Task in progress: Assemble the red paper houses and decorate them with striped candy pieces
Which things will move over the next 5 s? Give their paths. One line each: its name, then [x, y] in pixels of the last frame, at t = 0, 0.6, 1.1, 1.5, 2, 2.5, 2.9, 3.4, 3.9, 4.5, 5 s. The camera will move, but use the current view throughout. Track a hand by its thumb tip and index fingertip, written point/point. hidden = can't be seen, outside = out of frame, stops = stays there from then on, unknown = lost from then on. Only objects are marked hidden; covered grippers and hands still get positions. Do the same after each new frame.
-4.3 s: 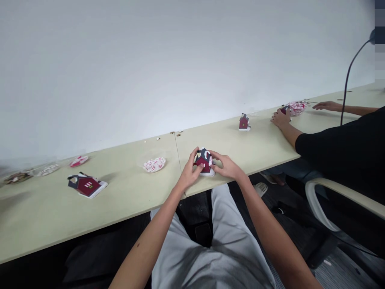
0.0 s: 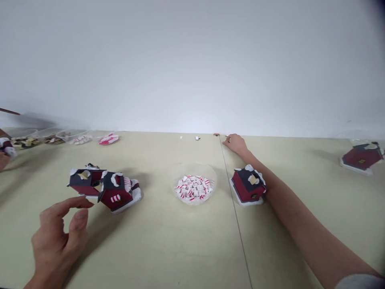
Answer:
red paper house: [248, 185] [248, 185] [249, 181] [255, 188] [254, 192] [255, 191] [258, 190] [264, 183] stops
small brown decoration piece: [224, 142] [316, 216] [354, 232] [360, 252] [364, 281] hidden hidden hidden hidden hidden hidden
left hand: [83, 212]/[89, 205] [163, 204]/[157, 189] [263, 189]/[250, 167] [266, 199]/[258, 179] [266, 200]/[257, 178] [263, 199]/[256, 177] [262, 197]/[255, 174] [263, 194]/[255, 170] [193, 184]/[192, 179] [196, 179]/[196, 177] [266, 204]/[260, 192]
right hand: [224, 143]/[226, 141] [278, 177]/[269, 168] [280, 183]/[273, 176] [290, 188]/[277, 186] [282, 199]/[267, 188] [277, 207]/[269, 185] [268, 203]/[270, 176] [262, 196]/[275, 166] [264, 194]/[274, 165] [265, 195]/[276, 164] [268, 194]/[278, 164]

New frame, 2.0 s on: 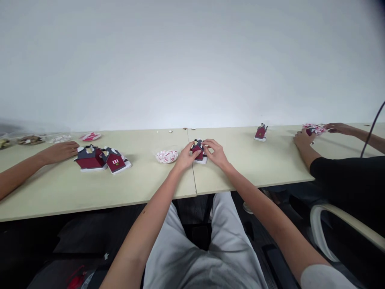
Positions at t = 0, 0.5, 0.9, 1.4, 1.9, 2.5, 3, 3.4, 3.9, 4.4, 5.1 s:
red paper house: [198, 151] [198, 150] [200, 150] [204, 147] [205, 147] [206, 146] [205, 147] [204, 149] stops
left hand: [200, 150]/[198, 143] [199, 150]/[198, 142] [198, 149]/[196, 140] [195, 144]/[194, 136] [165, 155]/[165, 153] [166, 150]/[167, 150] [198, 150]/[199, 148] [197, 156]/[198, 151] [198, 157]/[199, 153] [198, 156]/[198, 154] [197, 155]/[197, 150]
right hand: [205, 147]/[200, 144] [203, 151]/[200, 142] [202, 152]/[202, 139] [201, 151]/[207, 136] [202, 150]/[207, 136] [202, 150]/[208, 135] [204, 149]/[208, 134] [203, 151]/[206, 137] stops

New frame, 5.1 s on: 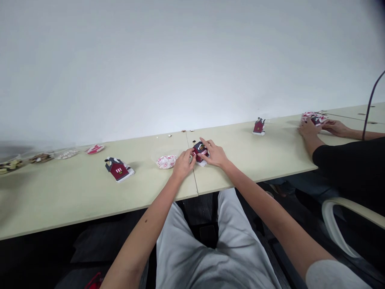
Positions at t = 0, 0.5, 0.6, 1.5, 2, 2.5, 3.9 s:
left hand: [195, 156]/[195, 151] [195, 156]/[196, 155] [195, 156]/[196, 155] [196, 157]/[197, 156] [196, 157]/[196, 155] [195, 156]/[195, 156] [205, 165]/[201, 144]

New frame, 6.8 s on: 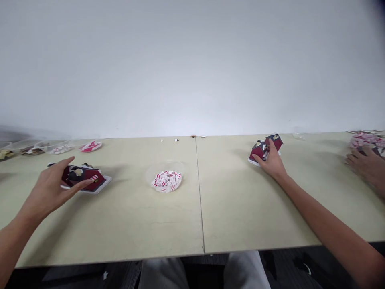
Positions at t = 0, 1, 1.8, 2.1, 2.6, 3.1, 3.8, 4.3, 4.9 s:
red paper house: [259, 153] [224, 155] [218, 161] stops
red and white striped candy piece: hidden [183, 158] [212, 166] [212, 168] [210, 167] [210, 166] [212, 168] [212, 167] [217, 168]
right hand: [253, 155]/[270, 139] [219, 160]/[226, 143] [215, 169]/[221, 148] [215, 168]/[221, 147] [212, 171]/[221, 147] [213, 170]/[219, 148] [213, 171]/[219, 148] [214, 170]/[219, 148] [217, 172]/[220, 149]

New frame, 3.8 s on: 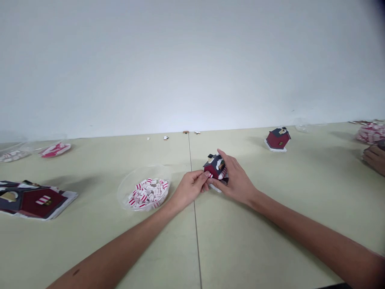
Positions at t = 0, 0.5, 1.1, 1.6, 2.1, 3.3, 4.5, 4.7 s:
red paper house: [216, 170] [216, 170] [217, 169] [217, 184] [218, 199] [87, 164] stops
red paper house: [278, 139] [278, 139] [278, 139] [278, 139] [278, 139] [265, 140] [230, 154] [221, 167]
red and white striped candy piece: [209, 175] [210, 174] [215, 175] [221, 191] [226, 207] hidden [92, 163] [92, 163]
left hand: [210, 172]/[209, 186] [210, 172]/[211, 183] [217, 181]/[206, 157] [224, 198]/[220, 167] [229, 212]/[219, 167] [106, 142]/[107, 153] [220, 197]/[215, 195] [220, 195]/[215, 195]
right hand: [210, 180]/[218, 149] [212, 178]/[218, 149] [216, 181]/[219, 151] [221, 197]/[217, 160] [239, 196]/[230, 158] [259, 143]/[273, 132] [230, 160]/[236, 140] [222, 175]/[225, 149]

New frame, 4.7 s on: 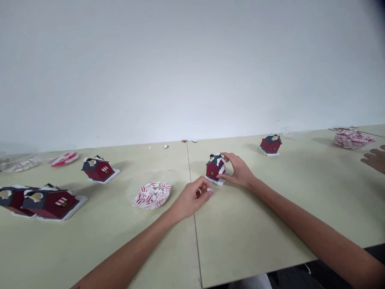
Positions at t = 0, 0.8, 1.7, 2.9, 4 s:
red paper house: [216, 169] [203, 171] stops
red and white striped candy piece: [209, 190] [194, 181] [194, 181] [194, 178] [194, 178]
small brown decoration piece: [185, 140] [185, 140] [182, 141] [205, 151] [212, 156]
left hand: [214, 190]/[210, 192] [195, 180]/[194, 185] [196, 178]/[195, 186] [198, 177]/[196, 181] [197, 177]/[194, 180]
right hand: [217, 176]/[219, 154] [193, 142]/[197, 142] [185, 141]/[187, 142] [209, 148]/[208, 148] [221, 158]/[222, 154]

